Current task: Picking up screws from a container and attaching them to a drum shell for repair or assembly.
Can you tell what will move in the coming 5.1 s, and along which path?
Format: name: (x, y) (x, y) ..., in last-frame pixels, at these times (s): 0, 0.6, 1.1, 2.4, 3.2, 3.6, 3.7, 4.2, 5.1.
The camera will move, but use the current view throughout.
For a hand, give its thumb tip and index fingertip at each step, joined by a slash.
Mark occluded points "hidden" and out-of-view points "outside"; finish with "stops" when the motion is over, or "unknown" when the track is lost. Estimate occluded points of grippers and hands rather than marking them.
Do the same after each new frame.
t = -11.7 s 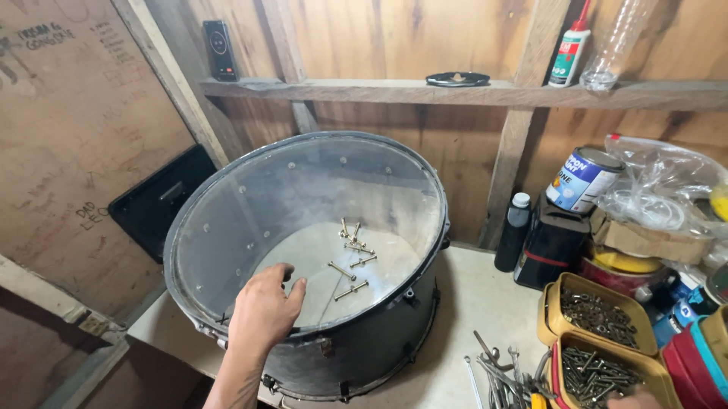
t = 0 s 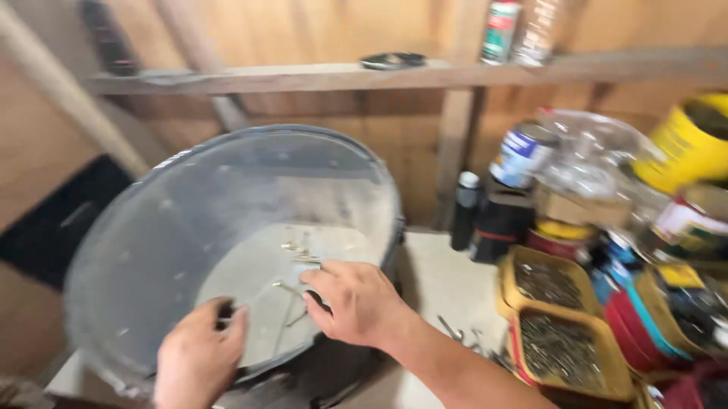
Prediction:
single long metal bolt: hidden (324, 239) (294, 270) (232, 296) (229, 296) (240, 297) (241, 298) (228, 304) (231, 302)
left hand: (238, 311)/(225, 302) (243, 291)/(233, 284) (280, 286)/(280, 275) (201, 296)/(204, 299) (201, 289)/(204, 306) (210, 286)/(219, 301) (213, 286)/(224, 304) (190, 320)/(202, 304) (192, 310)/(206, 304)
right hand: (310, 296)/(308, 280) (343, 239)/(330, 225) (311, 272)/(307, 260) (254, 293)/(255, 288) (248, 302)/(252, 305) (259, 298)/(264, 302) (259, 302)/(264, 300) (259, 302)/(263, 296) (259, 301)/(262, 292)

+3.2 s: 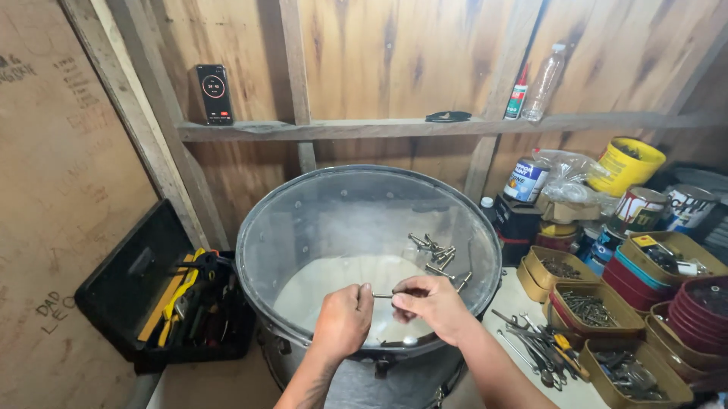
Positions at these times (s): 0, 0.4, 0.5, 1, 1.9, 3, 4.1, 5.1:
left hand: (370, 288)/(362, 308) (375, 285)/(369, 304) (377, 285)/(371, 307) (385, 304)/(381, 295) (380, 299)/(378, 299) (379, 309)/(376, 308) (384, 362)/(386, 359) (384, 385)/(391, 346)
right hand: (398, 299)/(397, 304) (406, 294)/(402, 302) (407, 297)/(402, 300) (406, 298)/(400, 297) (404, 298)/(398, 295) (412, 287)/(406, 278) (403, 290)/(399, 284) (407, 404)/(403, 398)

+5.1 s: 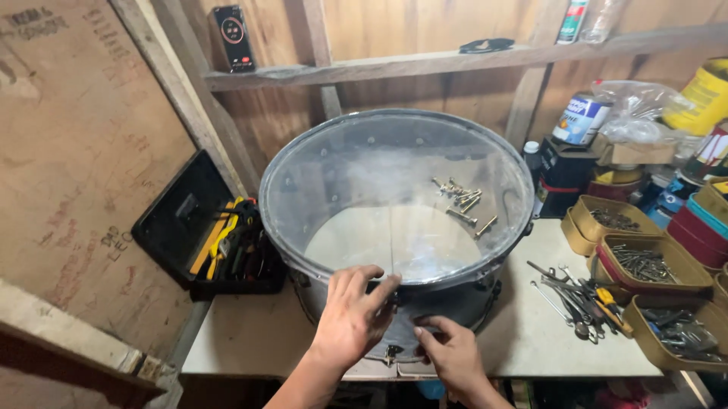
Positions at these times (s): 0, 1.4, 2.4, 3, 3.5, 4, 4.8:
left hand: (388, 310)/(395, 275) (385, 307)/(394, 283) (386, 307)/(393, 283) (390, 306)/(393, 296) (395, 300)/(394, 294) (384, 307)/(379, 301) (394, 299)/(386, 297)
right hand: (418, 330)/(415, 325) (410, 321)/(405, 315) (421, 318)/(411, 321) (409, 298)/(416, 329) (414, 301)/(413, 320) (420, 320)/(414, 319) (408, 304)/(405, 306)

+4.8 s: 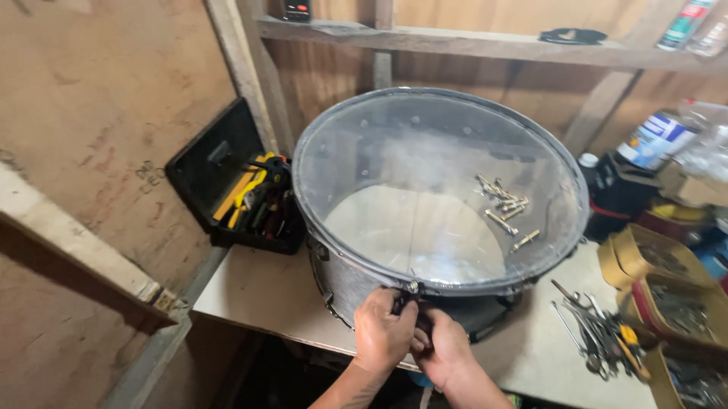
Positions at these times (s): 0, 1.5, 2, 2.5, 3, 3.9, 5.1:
single long metal bolt: (412, 290) (416, 292) (408, 293) (400, 293) (403, 292) (393, 297) (414, 290)
small metal nut: hidden hidden hidden (490, 344) (509, 346) (463, 355) hidden
left hand: (411, 302)/(403, 297) (419, 304)/(409, 296) (411, 304)/(402, 300) (406, 303)/(396, 300) (395, 307)/(389, 295) (400, 304)/(390, 304) (417, 301)/(409, 296)
right hand: (421, 305)/(418, 307) (445, 326)/(436, 333) (462, 330)/(453, 336) (495, 335)/(490, 338) (513, 343)/(508, 345) (468, 353)/(474, 366) (415, 308)/(415, 316)

